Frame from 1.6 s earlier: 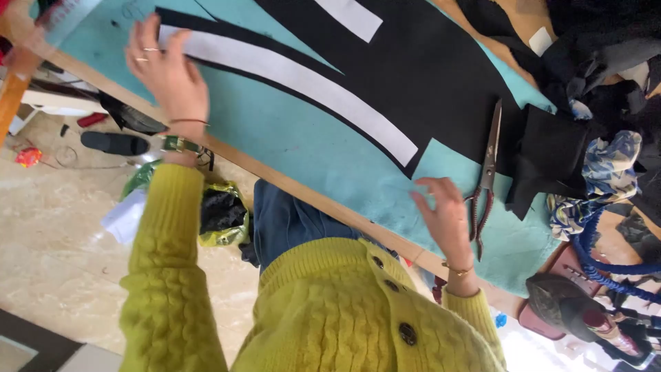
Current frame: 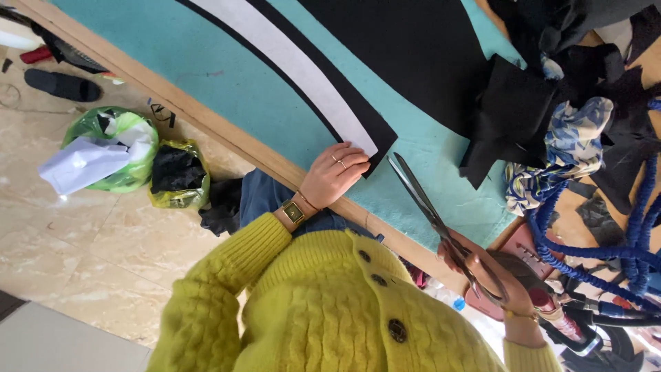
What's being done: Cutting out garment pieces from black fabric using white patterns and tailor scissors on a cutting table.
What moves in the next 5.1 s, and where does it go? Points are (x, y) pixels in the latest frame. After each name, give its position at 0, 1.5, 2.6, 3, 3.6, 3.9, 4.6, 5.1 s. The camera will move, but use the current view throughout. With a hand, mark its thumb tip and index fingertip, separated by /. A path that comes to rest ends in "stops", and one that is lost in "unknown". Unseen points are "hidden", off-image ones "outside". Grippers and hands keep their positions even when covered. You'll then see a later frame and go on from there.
large tailor scissors: (444, 232) (396, 165) (383, 144) (363, 121) (379, 139) (380, 162) stops
curved white strip with an even black fabric border: (289, 60) (288, 63) (290, 67) (286, 62) (284, 69) (289, 83) stops
left hand: (366, 166)/(369, 164) (367, 174)/(368, 170) (362, 181)/(366, 177) (363, 182)/(367, 178) (367, 199)/(368, 198) (353, 168)/(349, 148) (345, 161)/(332, 140) (340, 146)/(331, 124)
right hand: (467, 252)/(435, 230) (405, 183)/(390, 161) (388, 155)/(374, 141) (368, 135)/(361, 120) (385, 152)/(373, 138) (389, 179)/(377, 160) stops

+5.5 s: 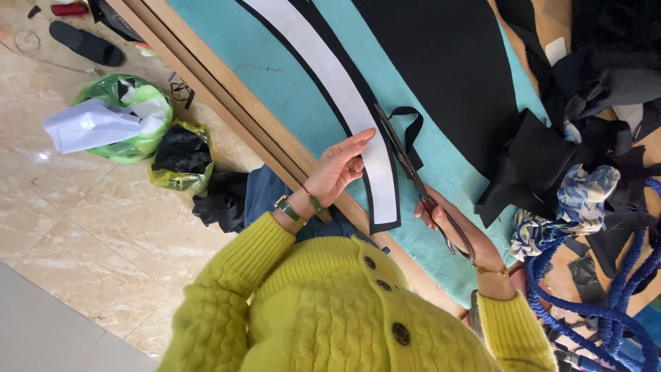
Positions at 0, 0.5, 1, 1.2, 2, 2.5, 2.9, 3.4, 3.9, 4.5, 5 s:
large tailor scissors: (420, 188) (405, 169) (404, 168) (405, 167) (397, 141) (389, 119) (383, 99) (379, 88) (367, 67) (358, 57) (345, 45)
curved white strip with an even black fabric border: (349, 101) (346, 99) (345, 99) (344, 98) (347, 99) (347, 97) (350, 99) (350, 98) (348, 95) (342, 90) (342, 88)
left hand: (369, 146)/(372, 132) (369, 150)/(373, 136) (368, 150)/(373, 137) (368, 150)/(372, 137) (366, 152)/(375, 141) (367, 155)/(377, 144) (367, 157)/(377, 146) (366, 157)/(377, 147) (366, 156)/(378, 146) (314, 62)/(302, 30) (281, 24)/outside
right hand: (436, 207)/(414, 178) (416, 186)/(399, 164) (410, 183)/(397, 165) (411, 180)/(397, 164) (399, 153)/(385, 142) (392, 133)/(380, 120) (392, 115)/(379, 102) (389, 105)/(378, 96) (378, 84)/(366, 76) (371, 76)/(359, 69) (356, 63)/(346, 59)

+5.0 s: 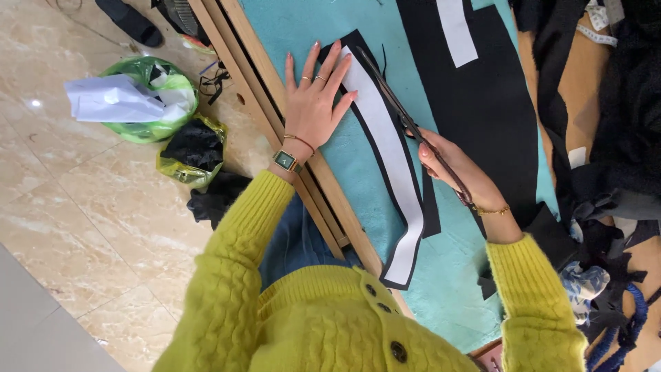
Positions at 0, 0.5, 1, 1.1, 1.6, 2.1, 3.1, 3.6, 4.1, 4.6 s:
large tailor scissors: (415, 129) (410, 124) (407, 116) (406, 117) (472, 238) (507, 306) (518, 297) stops
large black fabric panel: (480, 98) (480, 98) (480, 98) (480, 98) (480, 98) (480, 98) (480, 98) (480, 98) (480, 98) (475, 66)
thin curled black fabric offcut: (429, 191) (429, 191) (429, 191) (429, 191) (429, 191) (447, 131) outside outside stops
left hand: (355, 88)/(350, 54) (355, 87)/(346, 53) (355, 87)/(345, 52) (355, 88)/(346, 52) (361, 92)/(352, 55) (400, 126)/(417, 102) outside (420, 81)/(441, 65) outside outside
right hand: (421, 148)/(403, 131) (417, 143)/(401, 128) (405, 132)/(390, 123) (405, 137)/(394, 129) (449, 257)/(475, 243) (489, 294)/(512, 309) (489, 297)/(517, 312) (489, 244)/(518, 245) (515, 257)/(517, 261) (507, 251)/(519, 255)

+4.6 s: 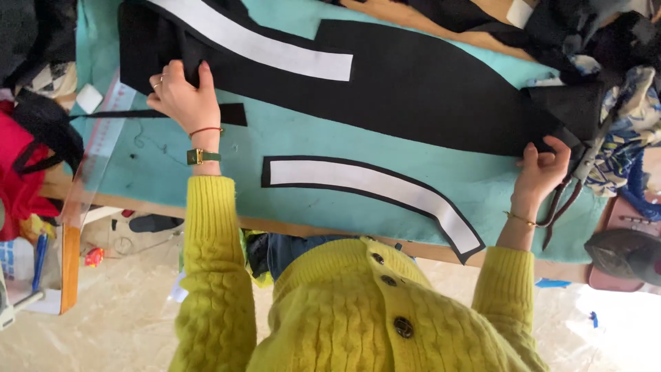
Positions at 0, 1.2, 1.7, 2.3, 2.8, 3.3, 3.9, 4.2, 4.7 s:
curved white strip with narrow black fabric backing: (238, 40) (238, 40) (238, 75) (247, 65) (334, 131) (413, 149) (391, 105) (392, 110) (475, 126)
large black fabric panel: (356, 91) (363, 117) (370, 106) stops
long tapered black fabric offcut: (155, 114) (98, 135) hidden hidden hidden hidden hidden hidden hidden
left hand: (202, 65)/(189, 74) (179, 111)/(173, 121) outside (220, 68)/(203, 68) (329, 163)/(330, 138) (325, 152)/(330, 147) (277, 94)/(270, 81) (310, 88)/(309, 74) (417, 178)/(418, 155)
right hand: (533, 145)/(544, 141) (504, 156)/(508, 146) (335, 102)/(344, 78) (336, 103)/(345, 92) (394, 121)/(338, 136) (508, 134)/(499, 129) (495, 142)/(510, 136) (449, 137)/(467, 109) (505, 105)/(534, 101)

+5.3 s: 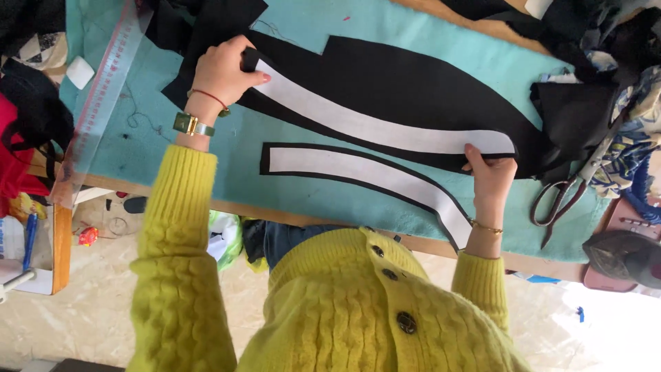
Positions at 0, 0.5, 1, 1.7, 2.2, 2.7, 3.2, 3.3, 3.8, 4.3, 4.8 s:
curved white strip with an even black fabric border: (377, 174) (377, 174) (377, 174) (377, 174) (377, 174) (375, 173) (440, 197) (403, 198) (470, 131) (420, 112) (379, 41)
curved white strip with narrow black fabric backing: (377, 132) (362, 129) (378, 133) (384, 137) (386, 136) stops
left hand: (268, 77)/(254, 60) (251, 79)/(237, 42) (269, 78)/(254, 47) (273, 81)/(257, 57) (271, 77)/(255, 56) (303, 166)/(289, 136) (381, 216)/(383, 210) (390, 225)/(385, 166) (357, 144)/(359, 135) (312, 61)/(307, 46) outside
right hand: (467, 147)/(465, 168) (494, 150)/(491, 156) (507, 156)/(505, 164) (510, 155)/(511, 163) (510, 155)/(511, 165) (429, 202)/(441, 186) (374, 200)/(377, 194) (386, 193)/(388, 192) (556, 112)/(580, 102) (529, 126)/(540, 133) (516, 114)/(533, 109)

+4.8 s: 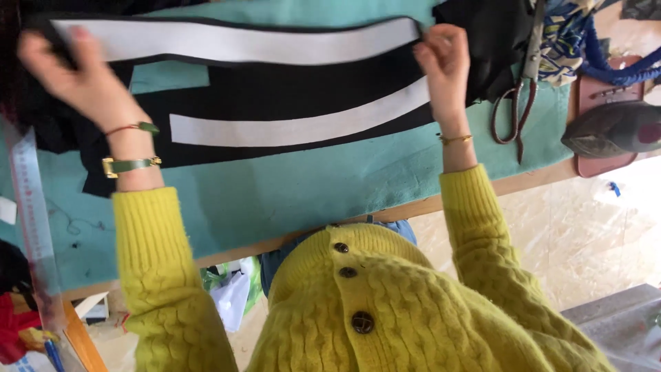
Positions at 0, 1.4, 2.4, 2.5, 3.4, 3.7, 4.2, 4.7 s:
large tailor scissors: (527, 81) (527, 81) (527, 81) (527, 81) (527, 81) (527, 81) (527, 81) (533, 96)
curved white strip with an even black fabric border: (243, 45) (276, 40) stops
curved white strip with narrow black fabric backing: (305, 130) (305, 130) (305, 130) (305, 130) (305, 130) (326, 153) (258, 156) (306, 146)
large black fabric panel: (284, 93) (260, 106) (285, 108) (284, 107) (253, 128) (246, 131) stops
left hand: (74, 30)/(47, 30) (108, 172)/(108, 176) (44, 198)/(40, 176) (67, 190)/(64, 177) (65, 215)/(13, 235) (207, 165)/(173, 179) (124, 182)/(121, 168) (266, 145)/(268, 139)
right hand: (420, 47)/(431, 35) (458, 94)/(458, 105) (513, 95)/(523, 111) (513, 96)/(522, 109) (479, 118)/(501, 103) (438, 112)/(458, 97) (520, 135)/(531, 127) (521, 126)/(529, 107)

